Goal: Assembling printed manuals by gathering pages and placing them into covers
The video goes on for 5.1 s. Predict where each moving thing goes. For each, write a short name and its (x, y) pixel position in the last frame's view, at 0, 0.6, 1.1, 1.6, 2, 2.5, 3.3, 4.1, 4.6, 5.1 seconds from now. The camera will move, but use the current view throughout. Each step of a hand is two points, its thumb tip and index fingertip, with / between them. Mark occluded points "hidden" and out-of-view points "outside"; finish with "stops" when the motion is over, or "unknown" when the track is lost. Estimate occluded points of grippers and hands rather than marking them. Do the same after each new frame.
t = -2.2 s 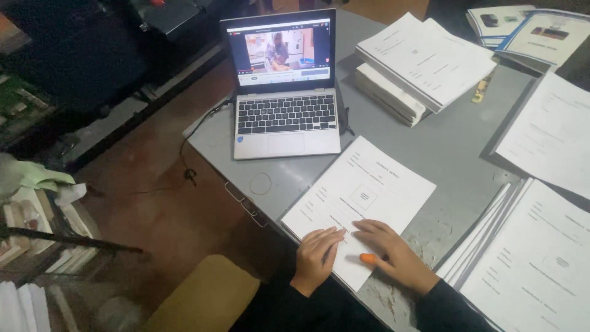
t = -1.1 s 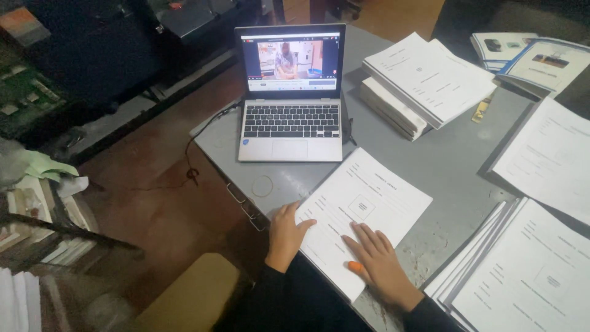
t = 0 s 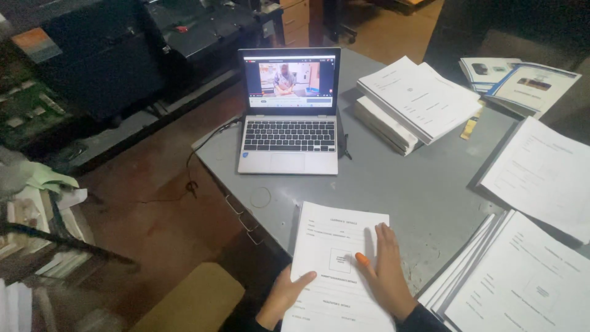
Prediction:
thin stack of printed white pages: (339, 272) (355, 267) (366, 249) (369, 239) (374, 219) (353, 235) (346, 230) stops
left hand: (314, 275)/(309, 268) (311, 273)/(301, 263) (319, 244)/(312, 234) (321, 236)/(318, 227) (313, 236)/(308, 227) (307, 243)/(306, 225) (296, 224)/(295, 211) (291, 222)/(286, 211) (287, 218)/(286, 210) (287, 223)/(286, 215)
right hand: (359, 256)/(378, 226) (386, 250)/(385, 242) (384, 256)/(398, 249) (382, 254)/(404, 240) (387, 244)/(394, 241) (398, 239)/(415, 232) (356, 265)/(348, 254) (362, 261)/(353, 249) (363, 258)/(354, 255) (359, 258)/(351, 248)

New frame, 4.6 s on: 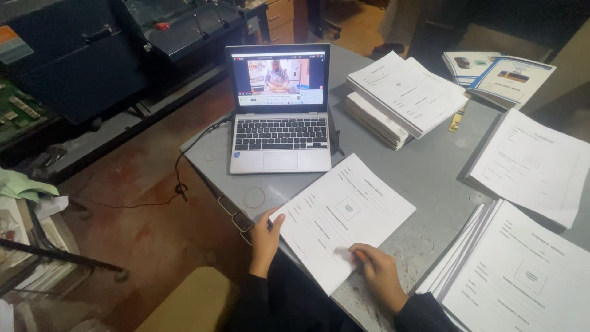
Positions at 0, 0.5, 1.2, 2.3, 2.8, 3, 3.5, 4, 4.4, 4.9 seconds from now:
left hand: (282, 217)/(281, 209) (283, 222)/(281, 214) (282, 224)/(279, 216) (282, 227)/(278, 219) (286, 230)/(277, 218) (287, 231)/(277, 219) (269, 219)/(288, 223) (304, 254)/(300, 252) (304, 250)/(303, 245) (303, 251)/(299, 258)
right hand: (360, 253)/(352, 251) (356, 253)/(348, 244) (349, 259)/(340, 248) (348, 257)/(343, 267) (348, 257)/(340, 261) (347, 258)/(339, 259) stops

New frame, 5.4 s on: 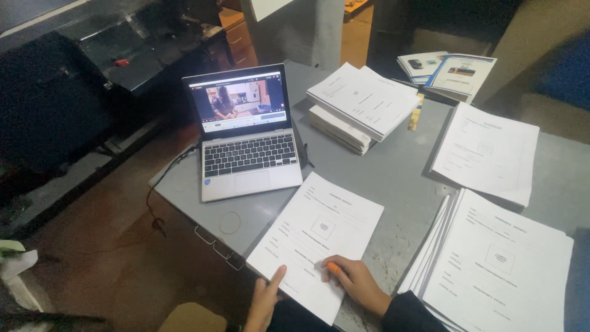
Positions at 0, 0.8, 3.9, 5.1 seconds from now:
thin stack of printed white pages: (316, 244) (320, 247) (317, 252) (491, 277)
left hand: (282, 267)/(278, 273) (285, 271)/(279, 263) (284, 280)/(277, 273) (454, 304)/(437, 314)
right hand: (330, 266)/(322, 268) (342, 303)/(333, 295) outside/(412, 325) outside

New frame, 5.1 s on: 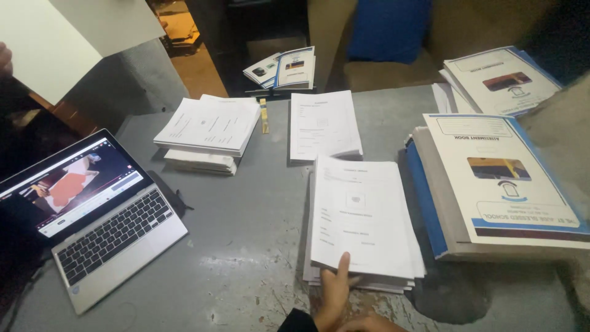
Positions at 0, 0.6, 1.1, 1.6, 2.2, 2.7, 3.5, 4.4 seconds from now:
thin stack of printed white pages: (360, 217) (369, 191) (369, 187) (370, 209) hidden hidden hidden hidden
thick pile of printed page sets: (361, 242) (361, 242) (361, 242) (361, 242) (358, 218) (352, 232) outside outside
left hand: (347, 254)/(341, 270) (356, 200)/(359, 198) (355, 198)/(361, 197) (331, 261)/(341, 274) (316, 234)/(321, 243) (341, 269)/(322, 267) outside outside
right hand: outside (444, 252)/(438, 230) (472, 253)/(461, 227) (420, 250)/(420, 230) (403, 248)/(412, 228) (385, 271)/(401, 251) (387, 304)/(386, 303) (336, 319)/(339, 300)

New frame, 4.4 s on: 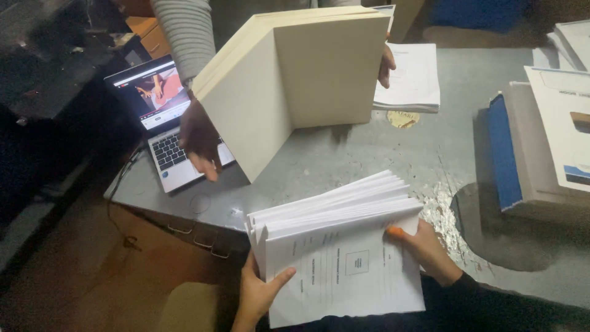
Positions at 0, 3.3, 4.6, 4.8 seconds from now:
thick pile of printed page sets: (338, 258) (383, 199) (395, 191) (394, 201)
right hand: (388, 231)/(389, 224) (448, 241)/(438, 234) (441, 228)/(423, 219) (407, 236)/(422, 227)

